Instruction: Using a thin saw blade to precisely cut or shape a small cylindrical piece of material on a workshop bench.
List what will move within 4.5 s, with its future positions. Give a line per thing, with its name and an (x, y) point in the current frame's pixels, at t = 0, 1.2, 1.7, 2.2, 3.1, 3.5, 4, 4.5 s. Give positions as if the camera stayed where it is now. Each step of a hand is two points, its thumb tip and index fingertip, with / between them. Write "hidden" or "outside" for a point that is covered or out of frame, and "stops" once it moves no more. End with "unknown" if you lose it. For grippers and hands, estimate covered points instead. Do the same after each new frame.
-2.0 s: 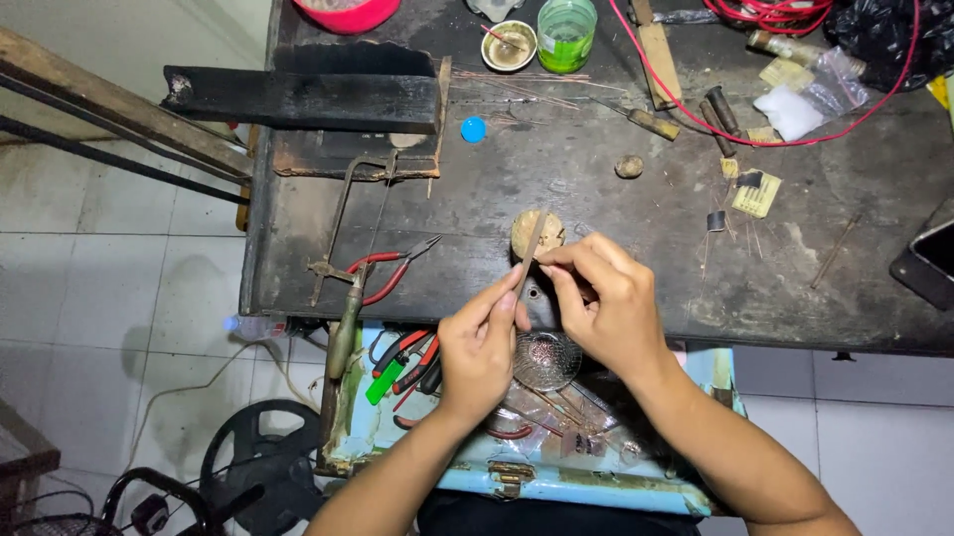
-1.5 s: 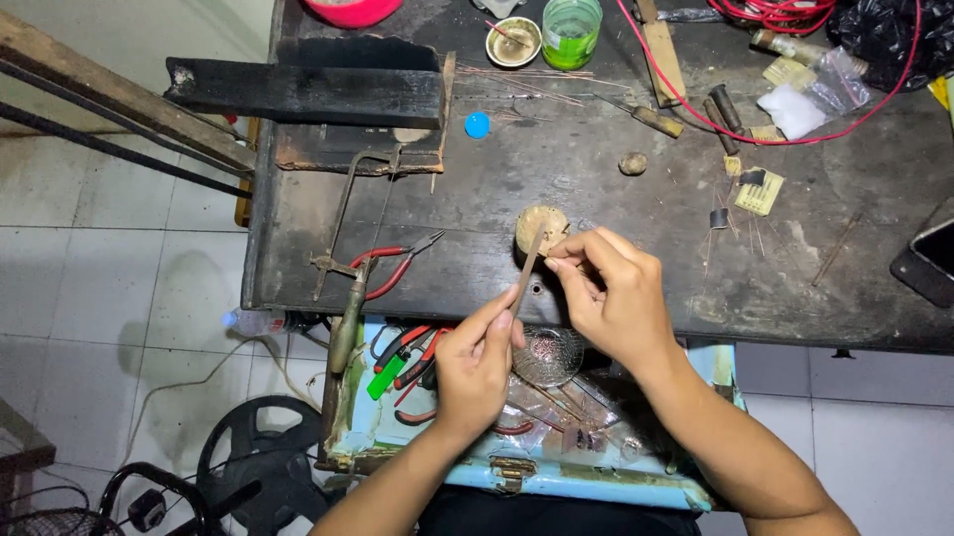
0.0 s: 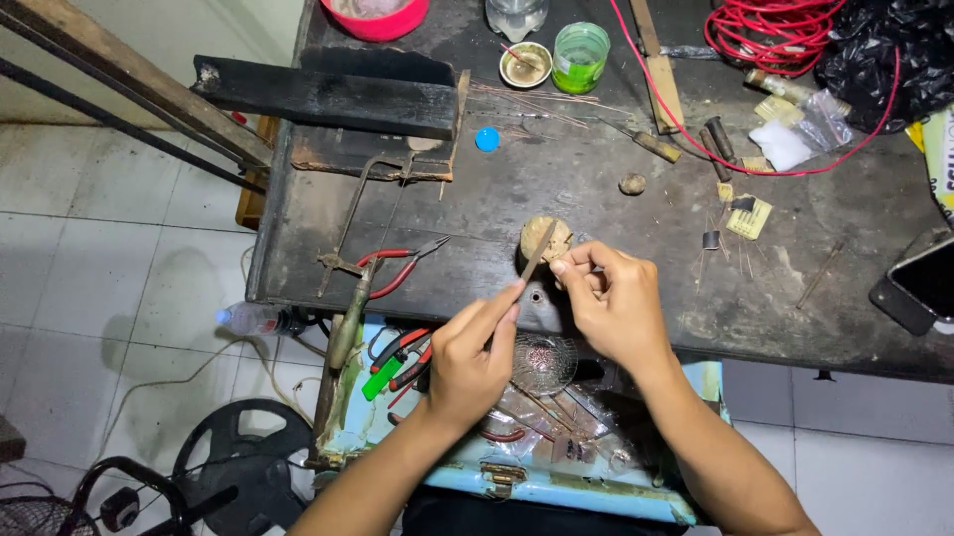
flat metal hand file: (532, 264) (542, 251) (535, 240) (536, 261) (543, 270) (545, 270) (553, 270) (523, 257)
tiny copper piece: (549, 261) (549, 255) (553, 256) (552, 256) (549, 324) (540, 331) (543, 329) (552, 293)
left hand: (513, 312)/(526, 288) (528, 282)/(541, 257) (514, 279)/(529, 252) (519, 297)/(534, 276) (549, 334)/(547, 320) (541, 321)/(551, 313) (539, 318)/(548, 308) (510, 296)/(519, 256)
right hand: (563, 268)/(563, 275) (566, 260)/(558, 279) (566, 259)/(560, 282) (563, 260)/(560, 281) (553, 321)/(542, 331) (539, 340)/(535, 331) (547, 340)/(549, 329) (561, 299)/(561, 292)

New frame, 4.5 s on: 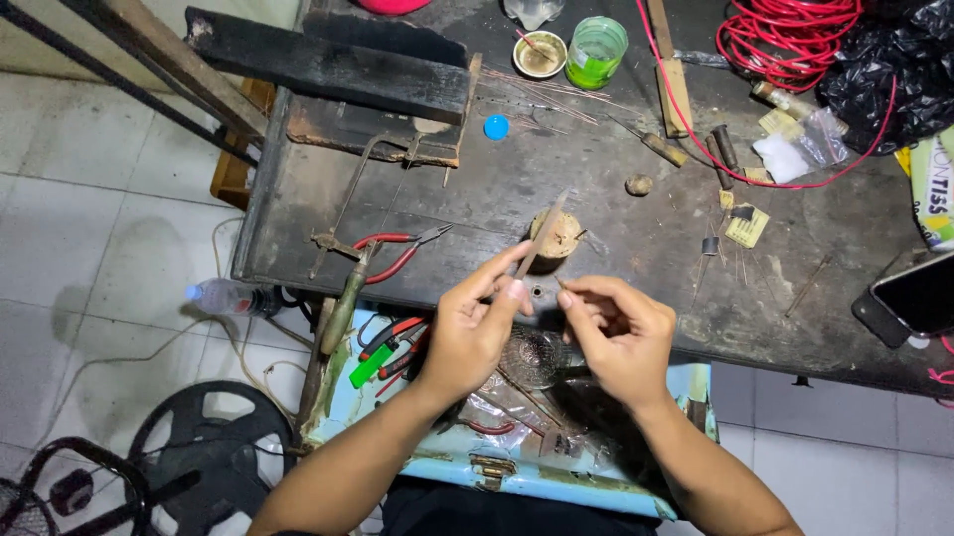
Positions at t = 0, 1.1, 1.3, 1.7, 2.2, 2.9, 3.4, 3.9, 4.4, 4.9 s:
flat metal hand file: (535, 249) (530, 283) (529, 285) (547, 257) (544, 263) (540, 266) (537, 263) (541, 256) (531, 261) (530, 275)
tiny copper piece: (560, 287) (564, 260) (562, 262) (561, 260) (561, 262) (552, 318) (551, 319) (557, 316) (556, 314) (561, 264)
left hand: (520, 288)/(530, 247) (504, 322)/(518, 293) (504, 327)/(517, 297) (523, 290)/(542, 265) (520, 298)/(538, 274) (554, 319)/(554, 308) (548, 318)/(549, 309) (551, 314)/(554, 302) (547, 309)/(543, 291) (508, 317)/(520, 287)
right hand: (569, 294)/(569, 287) (574, 262)/(569, 257) (572, 265)/(566, 260) (574, 262)/(562, 259) (574, 267)/(563, 261) (556, 316)/(550, 322) (554, 324)/(550, 321) (554, 330)/(558, 313) (560, 325)/(566, 310) (572, 266)/(566, 266)

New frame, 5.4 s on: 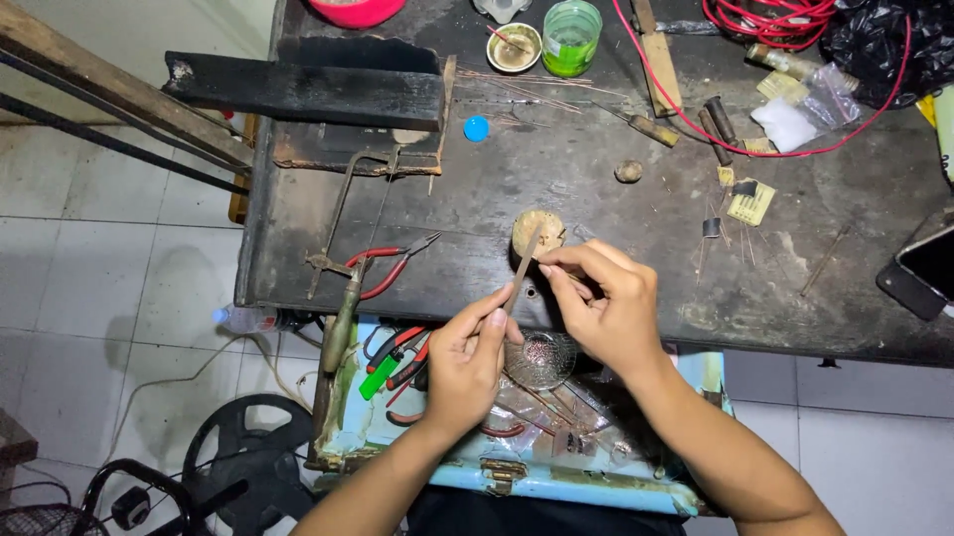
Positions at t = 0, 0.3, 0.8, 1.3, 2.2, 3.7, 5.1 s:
flat metal hand file: (522, 271) (522, 259) (515, 278) (504, 278) (517, 280) (570, 321) (530, 432)
tiny copper piece: (538, 264) (536, 264) (528, 337) (526, 344) (614, 232) (916, 207) hidden
left hand: (502, 316)/(515, 288) (506, 287)/(517, 255) (531, 342)/(528, 331) (524, 347)/(521, 342) (528, 344)/(528, 333) (533, 363)/(556, 347) (484, 407)/(499, 390)
right hand: (551, 265)/(542, 264) (551, 267)/(539, 264) (535, 334)/(534, 337) (528, 338)/(531, 338) (615, 239)/(627, 229) (919, 218)/(907, 219) (838, 221)/(829, 221)

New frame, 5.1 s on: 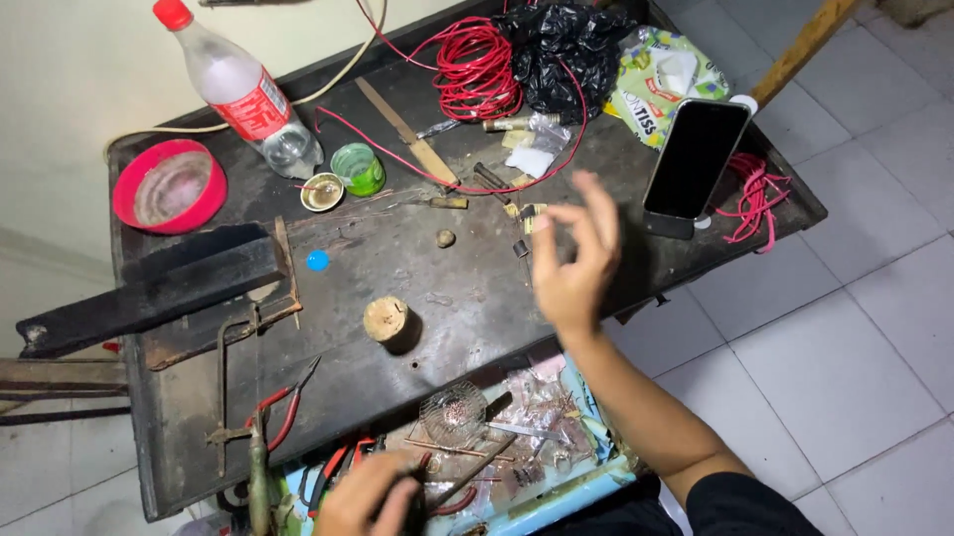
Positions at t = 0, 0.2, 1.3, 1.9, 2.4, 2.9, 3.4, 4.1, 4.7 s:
tiny copper piece: hidden hidden (427, 328) (406, 379) (402, 389) (403, 390) (406, 377) (404, 377) (397, 370)
left hand: (411, 483)/(417, 460) (298, 449)/(277, 430) (235, 523)/(268, 488) (383, 413)/(377, 396) (409, 415)/(396, 391) (400, 407)/(398, 397) (402, 406)/(403, 401) (398, 393)/(401, 394) (403, 389)/(407, 390)
right hand: (544, 215)/(542, 217) (459, 292)/(451, 292) (437, 330)/(433, 325) (413, 378)/(407, 373) (410, 395)/(405, 374) (407, 391)/(408, 374) (410, 379)/(413, 361) (409, 375)/(407, 363) (397, 369)/(393, 364)

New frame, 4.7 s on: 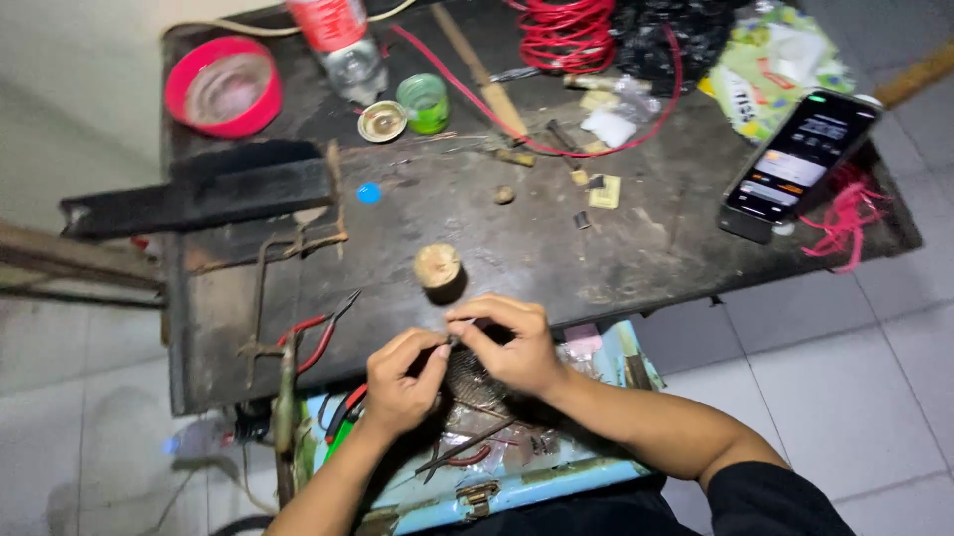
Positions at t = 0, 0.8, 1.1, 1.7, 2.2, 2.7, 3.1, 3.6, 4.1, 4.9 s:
tiny copper piece: (449, 325) (467, 287) (460, 297) (446, 317) (444, 322) hidden hidden hidden hidden hidden
left hand: (445, 345)/(449, 346) (438, 351)/(441, 358) (438, 351)/(442, 356) (438, 351)/(442, 356) (440, 353)/(443, 358) (445, 354)/(448, 358) (443, 356)/(445, 357) (442, 356)/(447, 355) (439, 355)/(444, 354) (452, 369)/(455, 374)
right hand: (449, 323)/(446, 318) (475, 287)/(469, 286) (482, 287)/(466, 282) (454, 321)/(445, 309) (451, 324)/(445, 315) (662, 166)/(746, 151) (766, 127)/(893, 116) (773, 129)/(882, 116) (761, 125)/(899, 125) (438, 326)/(429, 306)

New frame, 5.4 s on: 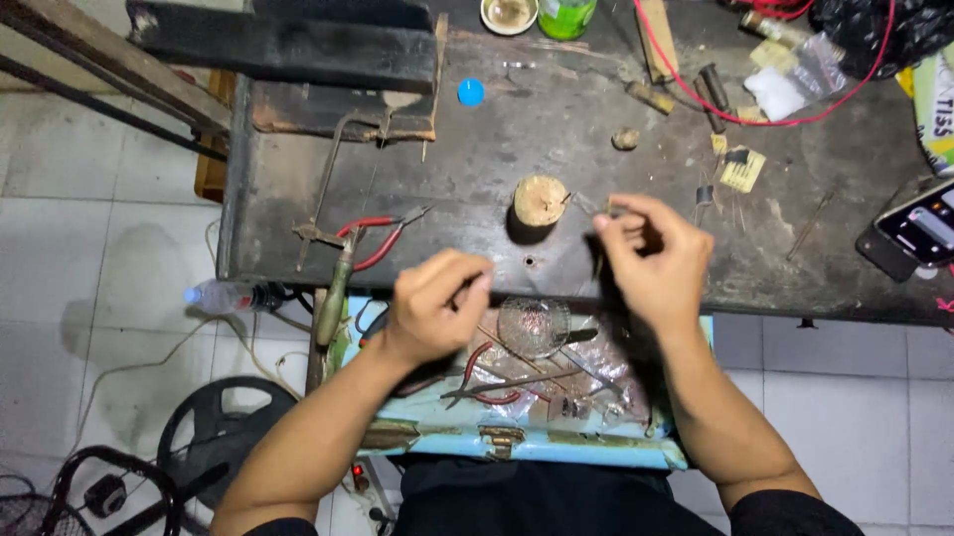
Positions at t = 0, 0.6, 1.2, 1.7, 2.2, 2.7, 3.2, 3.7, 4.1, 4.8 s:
round ribbed glass dish: (534, 323) (539, 327) (546, 374) (493, 274) (459, 236) (459, 229) (445, 214) stops
thin metal rod: (608, 217) (619, 216) hidden hidden (638, 230) stops
small dark flat block: (578, 337) (578, 337) (578, 337) (578, 337) (578, 337) (578, 337) (578, 337) (578, 337) (579, 330) (524, 329)
left hand: (489, 281)/(497, 277) (534, 377)/(524, 300) (532, 418)/(548, 342) (501, 322)/(483, 259) (475, 274)/(445, 217) (479, 262)/(439, 208) (470, 247)/(414, 182) (502, 295)/(476, 267) (487, 280)/(473, 267) (493, 272)/(484, 260)
right hand: (603, 219)/(611, 202) (617, 227)/(630, 205) (620, 215)/(633, 197) (599, 216)/(603, 204) (538, 268)/(556, 289) (469, 334)/(467, 335) (498, 307)/(487, 286) (495, 391)/(489, 378) (587, 359)/(590, 320) (541, 297)/(528, 307)

